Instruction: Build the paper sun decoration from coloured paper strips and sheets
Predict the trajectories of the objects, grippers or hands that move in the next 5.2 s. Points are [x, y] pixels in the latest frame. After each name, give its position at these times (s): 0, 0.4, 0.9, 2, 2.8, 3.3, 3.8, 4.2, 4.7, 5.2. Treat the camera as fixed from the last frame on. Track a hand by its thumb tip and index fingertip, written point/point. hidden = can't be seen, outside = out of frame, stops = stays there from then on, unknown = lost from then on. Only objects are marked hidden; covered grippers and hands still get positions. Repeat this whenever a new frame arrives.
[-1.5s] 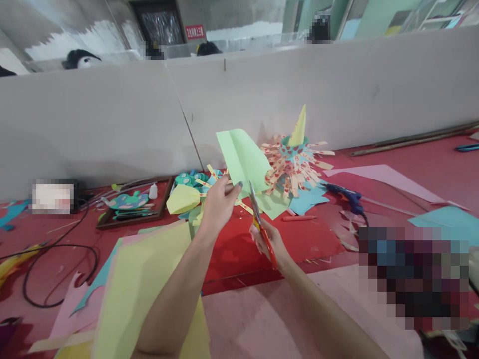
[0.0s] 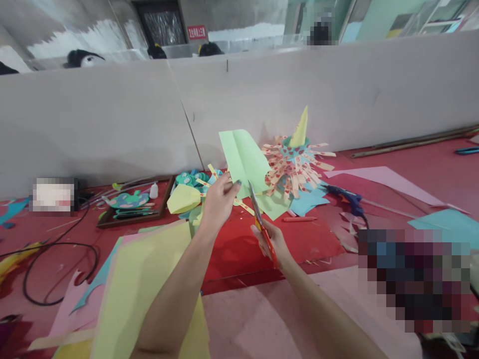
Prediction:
light green paper sheet: [244, 162] [244, 162] [246, 166] [256, 175] [255, 176] [254, 177] [253, 178] [257, 180] stops
left hand: [240, 184]/[243, 180] [240, 183]/[243, 179] [239, 181]/[238, 183] [248, 189]/[244, 197] [246, 189]/[243, 197] [245, 189]/[239, 197] [242, 187]/[237, 195] [248, 189]/[245, 194] stops

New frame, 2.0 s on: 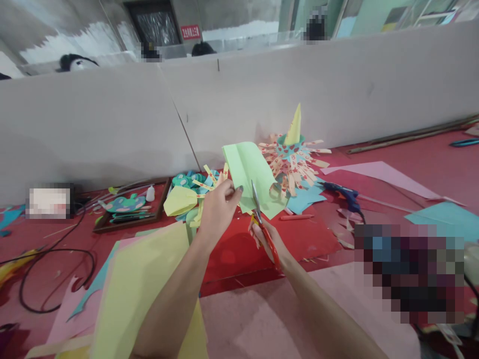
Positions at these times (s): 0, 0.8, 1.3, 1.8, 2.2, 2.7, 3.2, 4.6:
left hand: [242, 190]/[238, 198] [240, 189]/[237, 197] [239, 189]/[233, 198] [236, 188]/[231, 196] [242, 189]/[239, 195] [244, 189]/[240, 195] [243, 189]/[240, 194] [233, 184]/[231, 192]

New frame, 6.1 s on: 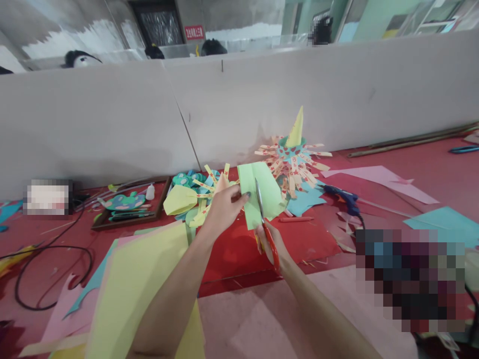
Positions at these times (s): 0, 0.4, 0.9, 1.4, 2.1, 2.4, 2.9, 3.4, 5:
light green paper sheet: [260, 192] [259, 193] [255, 197] [256, 200] [258, 204] [257, 203] [256, 204] [256, 204] [239, 183]
left hand: [248, 195]/[245, 202] [248, 194]/[243, 202] [241, 185]/[234, 196] [244, 190]/[241, 198] [247, 194]/[245, 202] [248, 191]/[245, 201] [248, 192]/[249, 198] [249, 192]/[247, 199] [228, 178]/[226, 183]

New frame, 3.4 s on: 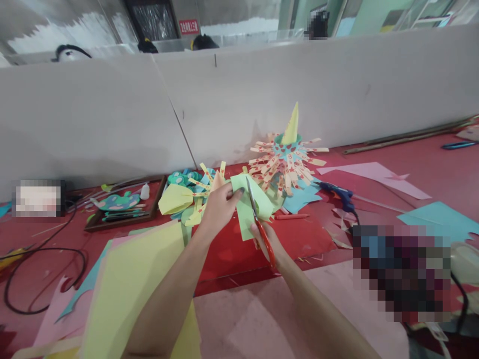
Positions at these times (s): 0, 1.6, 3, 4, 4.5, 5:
light green paper sheet: [251, 202] [231, 181] [255, 197] stops
left hand: [244, 190]/[242, 197] [222, 177]/[220, 182] [240, 189]/[239, 193] [242, 191]/[237, 200] stops

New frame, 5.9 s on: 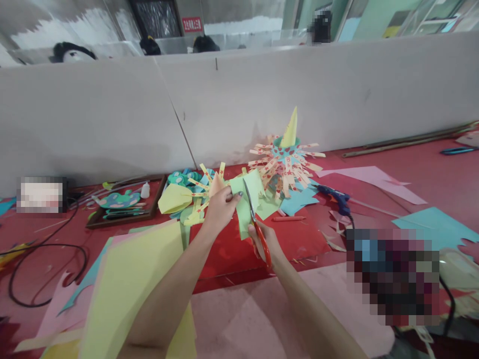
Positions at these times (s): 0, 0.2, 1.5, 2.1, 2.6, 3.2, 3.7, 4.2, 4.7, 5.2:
scissors with red and yellow handles: [254, 220] [255, 220] [259, 210] [270, 207] [275, 207] [277, 214] stops
light green paper sheet: [250, 196] [245, 206] stops
light green paper strip: hidden [242, 207] [237, 231] [241, 249] [239, 236] [230, 236] stops
left hand: [243, 194]/[240, 199] [243, 194]/[239, 200] [229, 217]/[228, 221] [233, 239]/[233, 244] [231, 237]/[227, 238] [231, 236]/[228, 240] [232, 238]/[233, 242] [229, 236]/[231, 238] [236, 237]/[236, 244] [232, 237]/[234, 245]
right hand: [246, 225]/[253, 235] [247, 225]/[252, 235] [254, 219]/[260, 224] [265, 220]/[271, 212] [279, 215]/[275, 212] [249, 225]/[249, 217] [246, 229]/[246, 220] [243, 234]/[247, 236] [246, 236]/[246, 233] [249, 238]/[245, 224]

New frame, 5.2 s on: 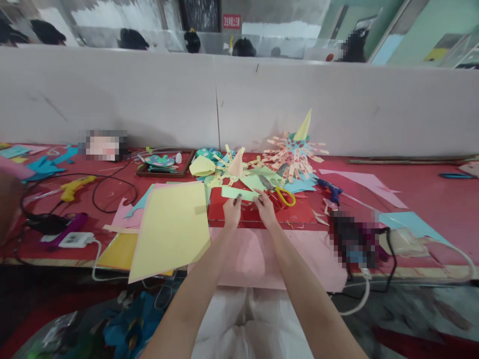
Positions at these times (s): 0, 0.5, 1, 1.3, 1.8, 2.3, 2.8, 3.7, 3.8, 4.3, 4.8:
light green paper strip: [239, 193] [241, 194] [243, 194] [248, 195] [244, 196] [245, 197] [252, 202] [256, 201] [258, 202] [249, 203] [254, 207]
left hand: [242, 195]/[242, 202] [242, 194]/[244, 200] [239, 194]/[238, 195] [236, 194]/[237, 197] [240, 195]/[242, 201] [244, 200]/[243, 199] [242, 200]/[243, 197] [236, 195]/[238, 199] [235, 195]/[239, 199] [247, 201]/[246, 203] [252, 206]/[250, 206]
right hand: [255, 197]/[253, 190] [257, 196]/[255, 193] [263, 196]/[260, 193] [266, 196]/[266, 195] [259, 201]/[258, 199] [261, 207]/[257, 203] [270, 204]/[267, 198] [272, 203]/[271, 201] [274, 204]/[273, 200] [261, 216]/[254, 208] [257, 210]/[256, 209]

